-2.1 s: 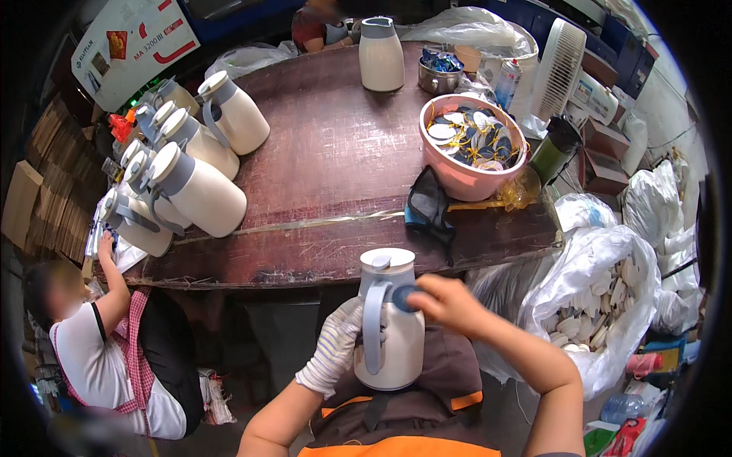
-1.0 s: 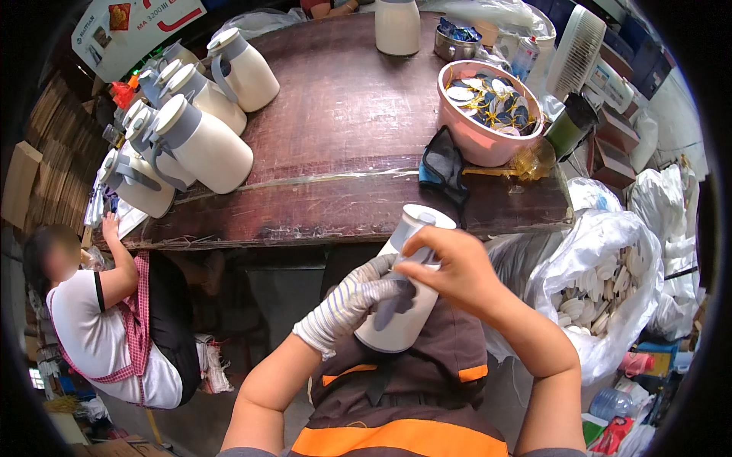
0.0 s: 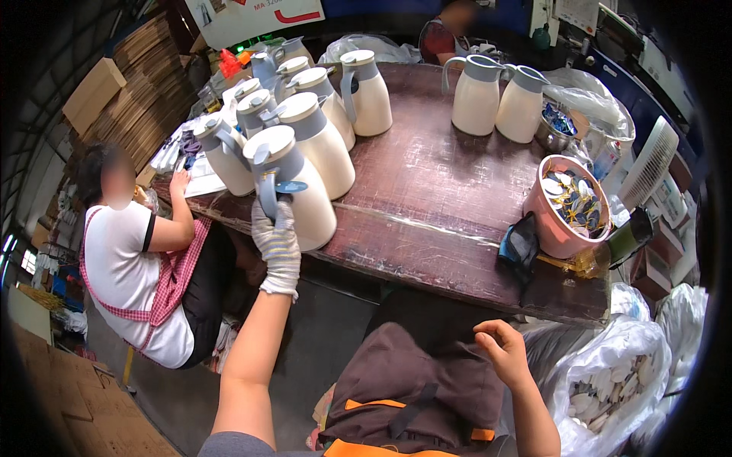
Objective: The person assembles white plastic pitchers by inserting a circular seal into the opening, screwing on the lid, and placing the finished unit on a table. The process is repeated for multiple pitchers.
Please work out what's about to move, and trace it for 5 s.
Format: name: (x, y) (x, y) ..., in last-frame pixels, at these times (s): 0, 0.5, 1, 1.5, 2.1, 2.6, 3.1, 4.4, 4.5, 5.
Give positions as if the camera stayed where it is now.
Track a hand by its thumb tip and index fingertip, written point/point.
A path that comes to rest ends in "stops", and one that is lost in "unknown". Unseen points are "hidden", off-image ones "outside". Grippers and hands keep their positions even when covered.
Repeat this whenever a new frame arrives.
white pitcher with gray handle: (293, 192) (282, 166) stops
white pitcher with gray handle: (476, 97) (476, 97) (465, 89) (464, 107) (467, 333) (481, 365) (479, 367) (431, 372) (419, 372) (457, 379)
white pitcher lid: hidden hidden hidden hidden hidden hidden (602, 388) (480, 378) (460, 387) (492, 368)
left hand: (282, 198)/(269, 184) (286, 214)/(268, 215) (370, 243)/(367, 238) (372, 239)/(366, 235) (433, 320)/(430, 308) (435, 351)/(440, 332) (434, 352)/(435, 343) (428, 344)/(437, 327) (441, 326)/(446, 315) (430, 360)/(446, 337)
right hand: (479, 336)/(477, 331) (468, 245)/(471, 228) (473, 101)/(471, 72) (478, 122)/(486, 116) (626, 357)/(631, 352) (556, 385)/(560, 384) (593, 387)/(609, 386) (442, 392)/(449, 354) (424, 410)/(420, 375) (464, 365)/(482, 320)

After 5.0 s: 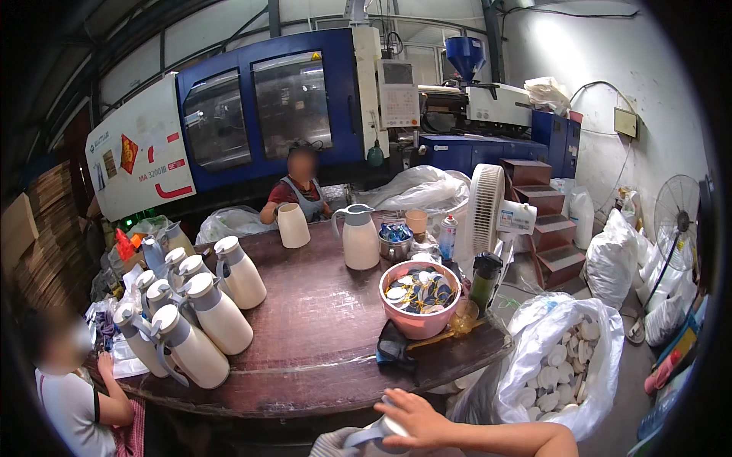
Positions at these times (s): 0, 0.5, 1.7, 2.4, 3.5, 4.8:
white pitcher with gray handle: (377, 446) (373, 444) (362, 425) (362, 409) stops
white pitcher lid: (396, 427) (393, 407) (358, 386) (377, 378) stops
white plastic pitcher shell: (293, 225) (293, 225) (293, 225) (265, 282) (269, 291) (279, 335)
left hand: (360, 449)/(363, 430) (381, 454)/(369, 428) (358, 429)/(361, 426) (281, 347)/(274, 340) (266, 361)/(261, 359) (267, 361)/(263, 357)
right hand: (386, 439)/(379, 406) (376, 415)/(383, 397) (330, 344)/(331, 332) (303, 295)/(304, 300) (309, 338)/(312, 335) (310, 340)/(313, 336)

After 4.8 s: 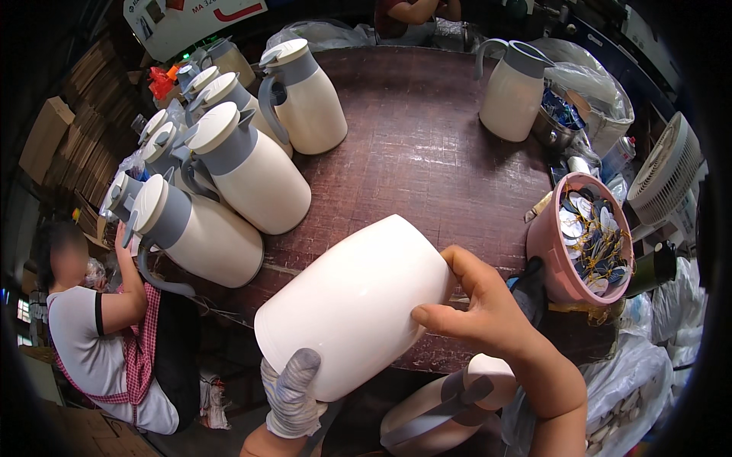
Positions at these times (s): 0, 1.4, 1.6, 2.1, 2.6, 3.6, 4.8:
white pitcher with gray handle: (444, 411) (444, 411) (439, 422) (434, 435) (449, 442) (445, 430) (440, 430)
white pitcher lid: (491, 380) (491, 380) (493, 382) (470, 405) (476, 413) (461, 386) (457, 382)
white plastic pitcher shell: (352, 306) (447, 81) (447, 81) (447, 81) (447, 81) (447, 81) hidden
left hand: (310, 357)/(307, 304) (360, 311)/(363, 302) (389, 341)/(394, 325) (431, 442)/(424, 432) outside/(443, 441) (459, 435)/(459, 417) (424, 421)/(443, 415)
right hand: (422, 311)/(425, 282) (446, 185)/(458, 137) (486, 373)/(494, 334) (498, 421)/(519, 385) (604, 404)/(602, 403) (593, 276)/(592, 267) (504, 399)/(505, 388)

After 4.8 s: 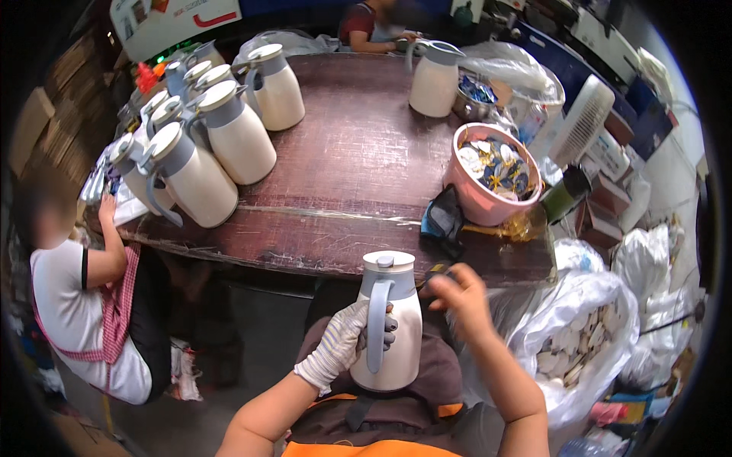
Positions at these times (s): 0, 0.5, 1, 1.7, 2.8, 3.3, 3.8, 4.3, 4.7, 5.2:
white pitcher with gray handle: (388, 323) (389, 324) (390, 325) (387, 326) (378, 323) (390, 350) (371, 351) (372, 354) (358, 353) (216, 223)
white pitcher lid: (389, 260) (389, 260) (395, 257) (378, 258) (366, 259) (411, 291) (377, 294) (379, 306) (357, 303) (186, 187)
round tag with yellow string: (439, 275) (397, 310) (367, 294) (367, 290) (404, 291) (452, 280) (427, 335) (426, 335) (385, 360) (169, 225)
left hand: (369, 301)/(387, 307) (377, 319)/(377, 311) (354, 285)/(349, 272) (358, 300)/(358, 278) (366, 301)/(374, 298) (375, 335)/(368, 315) (351, 334)/(340, 310) (346, 342)/(340, 322) (325, 339)/(317, 317) (184, 231)/(172, 222)
right hand: (435, 277)/(435, 274) (386, 312)/(389, 308) (430, 299)/(408, 287) (387, 300)/(385, 274) (408, 288)/(401, 290) (455, 278)/(452, 278) (432, 336)/(432, 331) (429, 339)/(428, 335) (403, 370)/(399, 368) (408, 349)/(405, 351)

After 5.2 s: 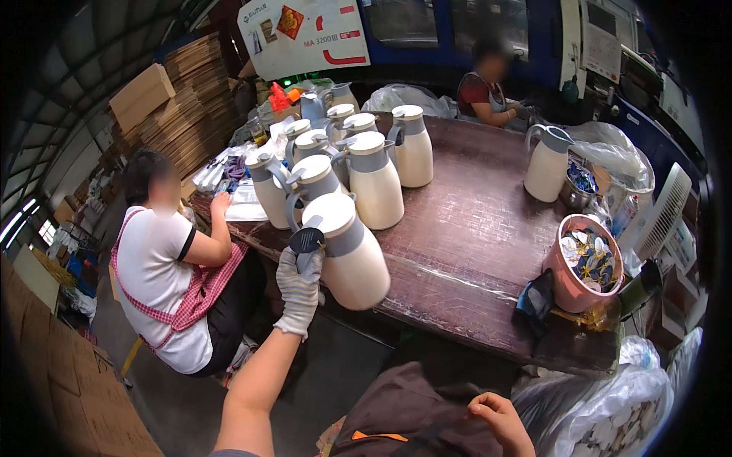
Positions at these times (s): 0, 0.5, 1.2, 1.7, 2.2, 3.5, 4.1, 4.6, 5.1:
white pitcher with gray handle: (349, 254) (352, 226) (348, 199) stops
white pitcher lid: (329, 214) (339, 185) (336, 160) (334, 155) stops
round tag with yellow string: (307, 240) hidden hidden hidden hidden hidden hidden (314, 186) (314, 186)
white pitcher with gray handle: (548, 165) (548, 165) (548, 165) (548, 165) (549, 171) (450, 396) (465, 403) (462, 404) (448, 403)
white pitcher lid: hidden hidden hidden hidden hidden hidden (599, 456) (504, 395) (488, 395)
left hand: (320, 250)/(309, 239) (342, 296)/(325, 279) (371, 263)/(357, 243) (411, 278)/(402, 281) (418, 282)/(409, 284) (452, 385)/(461, 371) (464, 396)/(472, 381) (450, 406)/(461, 387) (446, 397)/(458, 377)
right hand: (475, 406)/(471, 408) (477, 404)/(471, 403) (446, 415)/(441, 413) (504, 274)/(507, 253) (556, 154)/(565, 130) (583, 452)/(604, 444) (593, 446)/(609, 444) (523, 375)/(501, 360) (470, 408)/(480, 371)

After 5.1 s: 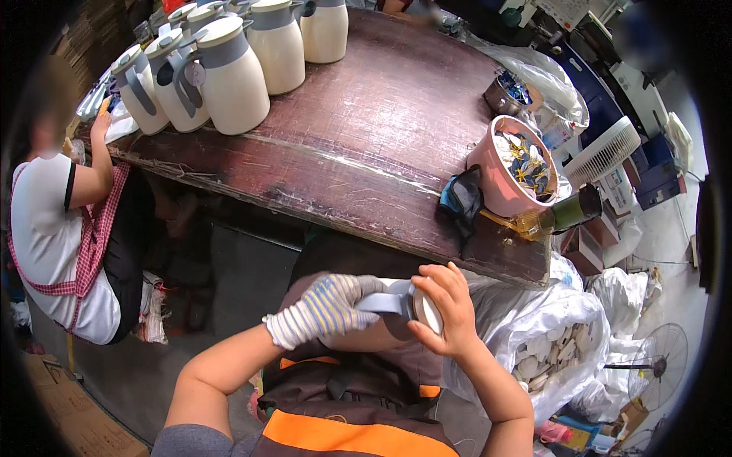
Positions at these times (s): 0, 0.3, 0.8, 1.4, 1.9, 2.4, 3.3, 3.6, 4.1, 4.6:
white pitcher with gray handle: (375, 316) (356, 328) (366, 321) (360, 331) (399, 317) (402, 299) (393, 291) stops
white pitcher lid: (428, 311) (393, 339) (425, 318) (414, 342) (436, 274) (412, 232) (418, 230) (420, 231) (430, 236) (433, 237)
round tag with yellow string: hidden hidden hidden hidden hidden hidden (551, 169) (415, 280) (388, 281) (387, 274)
left hand: (374, 313)/(383, 287) (397, 268)/(397, 261) (379, 295)/(384, 276) (376, 295)/(383, 279) (406, 326)/(406, 334) (398, 272)/(405, 295) (406, 269)/(412, 288) (386, 263)/(398, 273) (395, 281)/(393, 276) (381, 265)/(379, 266)
right hand: (407, 327)/(414, 282) (382, 358)/(369, 324) (409, 327)/(416, 285) (395, 370)/(394, 325) (456, 276)/(450, 250) (545, 184)/(546, 181) (555, 176)/(556, 162) (434, 269)/(429, 264) (421, 274)/(421, 271) (432, 284)/(428, 282)

